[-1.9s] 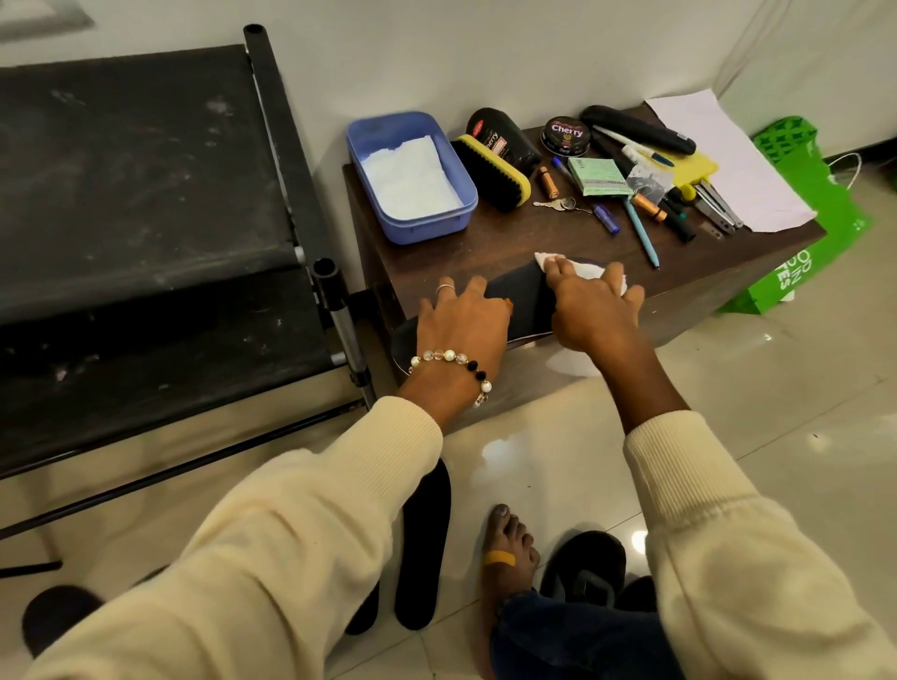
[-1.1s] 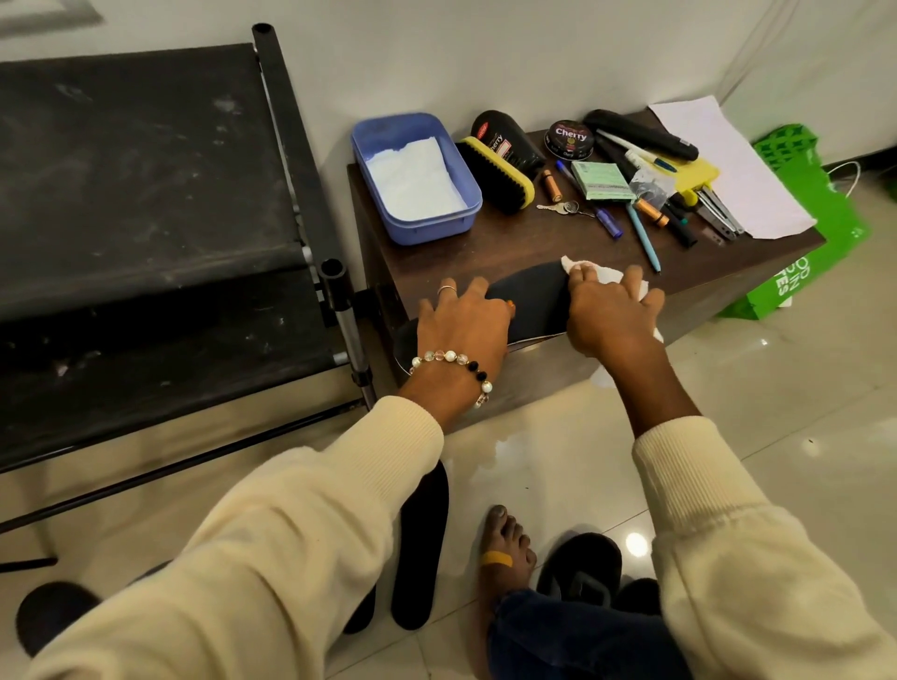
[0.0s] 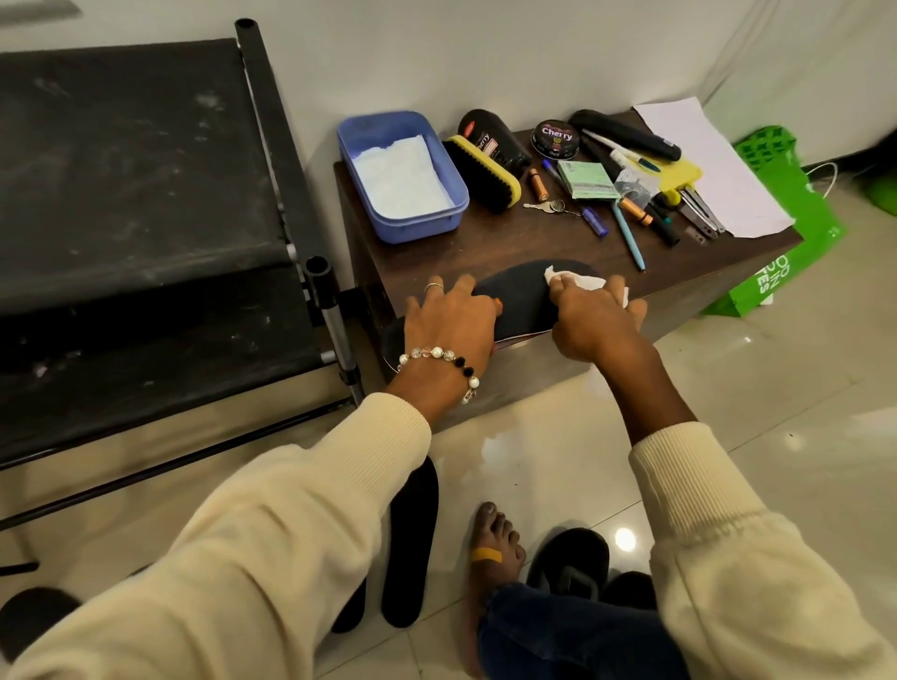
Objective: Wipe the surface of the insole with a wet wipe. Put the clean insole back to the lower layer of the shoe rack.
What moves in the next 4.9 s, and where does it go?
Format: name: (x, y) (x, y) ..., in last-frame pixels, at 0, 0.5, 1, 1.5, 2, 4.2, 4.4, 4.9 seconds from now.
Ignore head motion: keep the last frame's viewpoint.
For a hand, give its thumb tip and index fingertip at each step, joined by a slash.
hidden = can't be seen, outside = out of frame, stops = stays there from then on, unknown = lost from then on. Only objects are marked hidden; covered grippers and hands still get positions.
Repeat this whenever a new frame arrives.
white wet wipe: (580, 282) (581, 289) (566, 300) (603, 336) (543, 457) outside outside outside
black insole: (507, 303) (507, 303) (508, 304) (507, 308) (453, 369) outside stops
left hand: (489, 332)/(499, 302) (492, 333)/(500, 301) (493, 338)/(502, 301) (496, 364)/(484, 291) (479, 489)/(396, 359) outside outside outside
right hand: (574, 324)/(561, 281) (586, 337)/(577, 291) (569, 324)/(575, 303) (635, 307)/(611, 295) (593, 399)/(556, 373) outside outside outside

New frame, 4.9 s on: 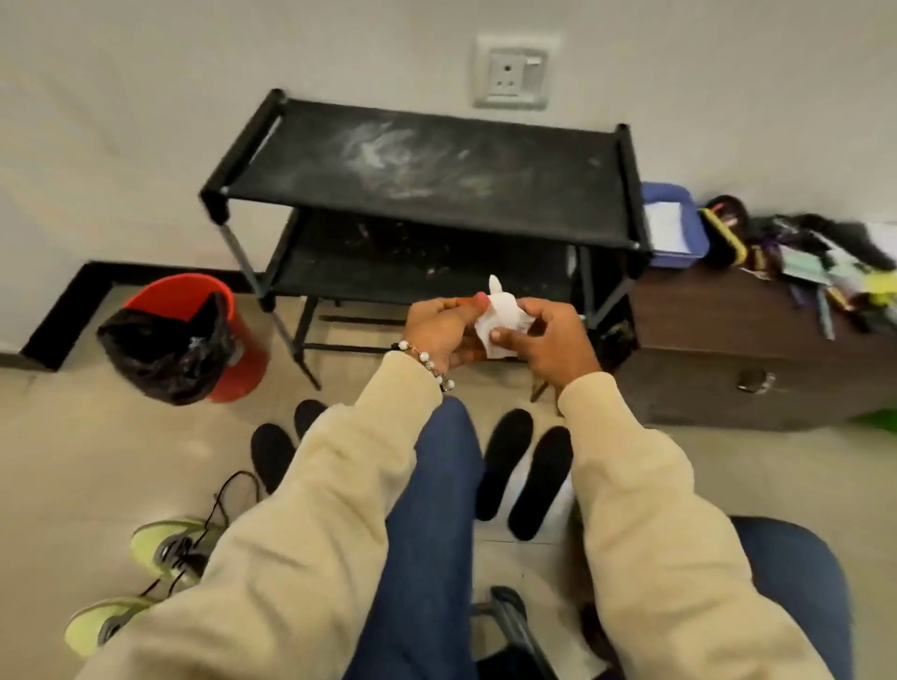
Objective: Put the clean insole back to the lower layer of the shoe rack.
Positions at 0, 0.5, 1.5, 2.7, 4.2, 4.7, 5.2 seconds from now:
white wet wipe: (500, 320) (713, 315) hidden (681, 303) stops
black insole: (502, 463) (502, 463) (513, 449) (535, 424) (484, 278) (449, 272) (449, 272)
black insole: (541, 482) (541, 482) (551, 470) (589, 457) (534, 283) (505, 273) (505, 273)
left hand: (487, 301)/(485, 308) (603, 344)/(607, 346) (505, 475)/(483, 467) (505, 442)/(500, 433) (467, 277)/(458, 274) (420, 283)/(427, 277) (270, 426)/(275, 419)
right hand: (484, 336)/(497, 314) (710, 315)/(714, 310) (545, 492)/(562, 507) (603, 489)/(610, 483) (546, 290)/(541, 280) (516, 294)/(510, 285) (343, 401)/(341, 401)

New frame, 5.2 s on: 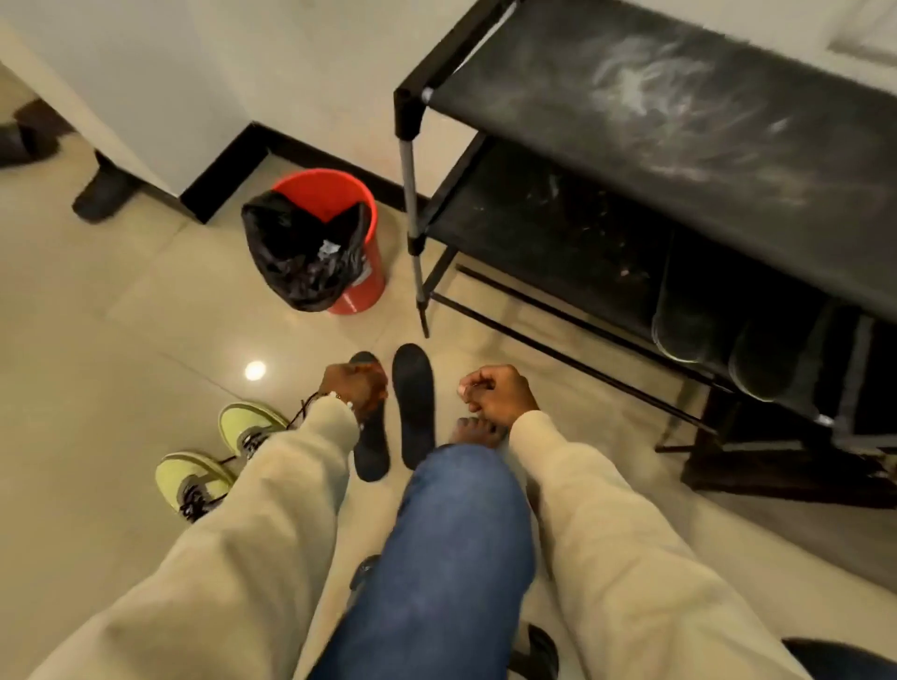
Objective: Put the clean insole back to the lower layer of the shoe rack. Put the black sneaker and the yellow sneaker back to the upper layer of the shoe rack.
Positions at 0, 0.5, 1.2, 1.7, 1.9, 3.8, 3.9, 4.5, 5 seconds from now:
black insole: (370, 423) (365, 407) (360, 402) (341, 343) (375, 314) (543, 246) (543, 246) (546, 237) (546, 237)
black insole: (415, 404) (415, 402) (399, 387) (435, 313) (511, 315) (598, 276) (601, 274) (613, 266) (613, 266)
left hand: (376, 384)/(382, 376) (375, 420)/(349, 424) (356, 412)/(346, 419) (336, 378)/(337, 367) (367, 358)/(374, 340) (534, 222)/(522, 214) (533, 225)/(521, 217) (662, 315)/(677, 316) outside
right hand: (461, 393)/(460, 392) (412, 401)/(438, 392) (398, 397)/(404, 391) (455, 345)/(453, 327) (531, 354)/(529, 330) (656, 271)/(653, 271) (649, 274)/(653, 266) (820, 395)/(799, 398) outside

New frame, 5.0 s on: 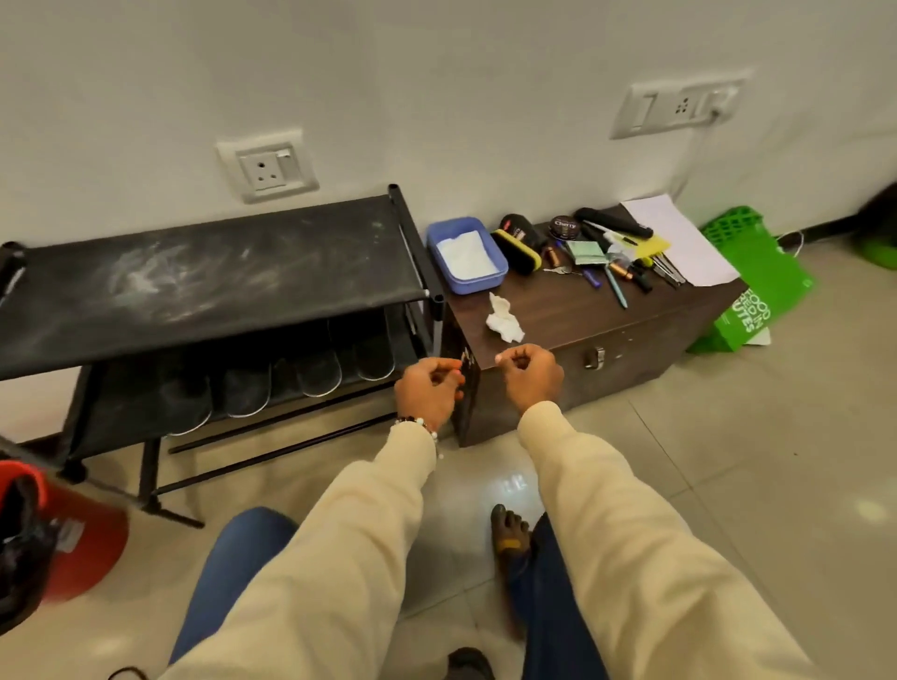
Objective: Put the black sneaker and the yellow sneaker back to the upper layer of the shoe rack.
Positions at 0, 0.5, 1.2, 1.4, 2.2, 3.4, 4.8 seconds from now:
white wet wipe: (503, 320) (490, 328) (292, 422) (145, 469) outside hidden hidden
left hand: (454, 376)/(461, 368) (474, 360)/(480, 351) (280, 431)/(280, 422) (96, 480)/(107, 472) outside (486, 391)/(497, 387) (632, 619)/(622, 625)
right hand: (497, 357)/(498, 361) (501, 343)/(493, 321) (283, 438)/(277, 420) (129, 493)/(134, 471) outside (551, 405)/(547, 402) outside

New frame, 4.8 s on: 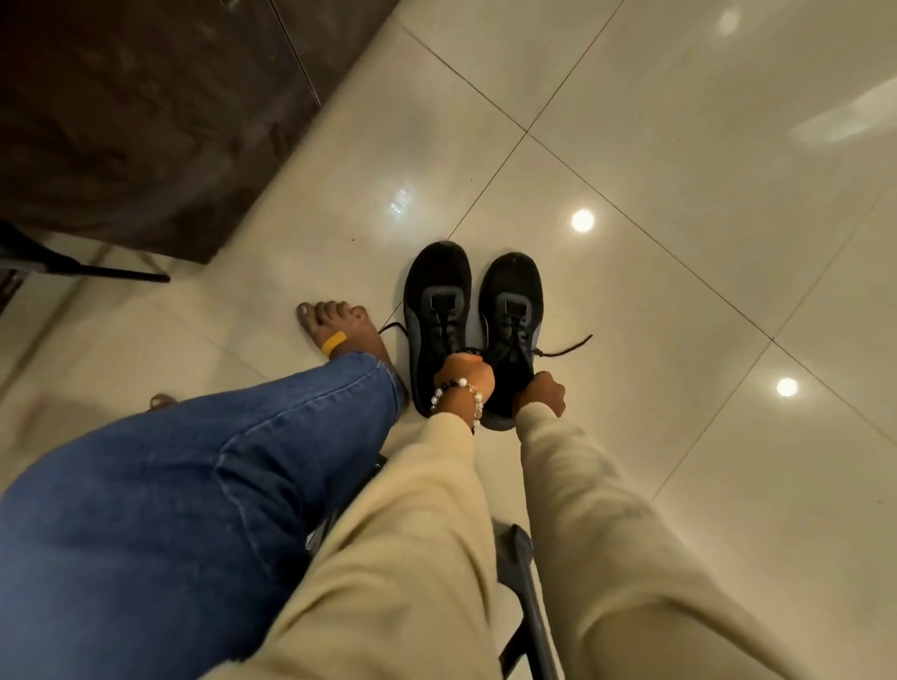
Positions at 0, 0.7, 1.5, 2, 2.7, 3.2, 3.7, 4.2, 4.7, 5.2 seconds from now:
black sneaker: (510, 334) (508, 222) outside outside outside outside outside outside outside outside
left hand: (478, 363)/(474, 367) (432, 263)/(440, 271) outside outside outside outside outside outside outside outside
right hand: (526, 390)/(533, 389) (542, 334)/(552, 340) outside outside outside outside outside outside outside outside

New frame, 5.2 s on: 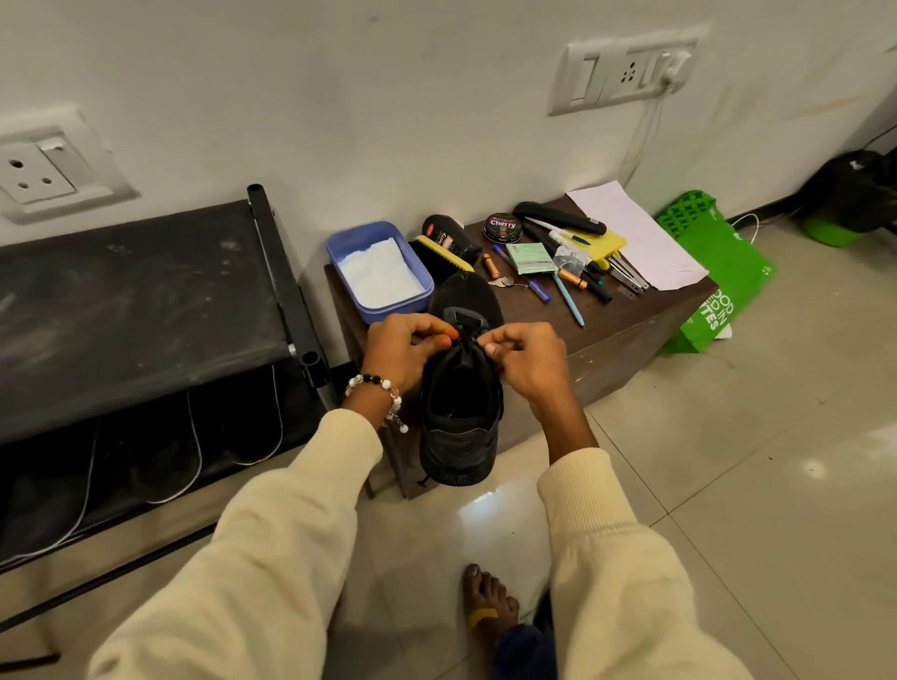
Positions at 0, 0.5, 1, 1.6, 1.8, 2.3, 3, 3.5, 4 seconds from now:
left hand: (446, 340)/(454, 332) (444, 330)/(453, 334) (437, 340)/(453, 335) (434, 339)/(448, 335) (440, 338)/(451, 332) (436, 343)/(450, 331) (437, 341)/(443, 342) (430, 333)/(428, 342) (441, 335)/(442, 336)
right hand: (486, 347)/(475, 342) (481, 343)/(474, 345) (487, 350)/(478, 343) (486, 345)/(480, 345) (480, 346)/(475, 346) (483, 345)/(478, 344) (487, 350)/(486, 348) (503, 337)/(494, 347) (487, 348)/(485, 348)

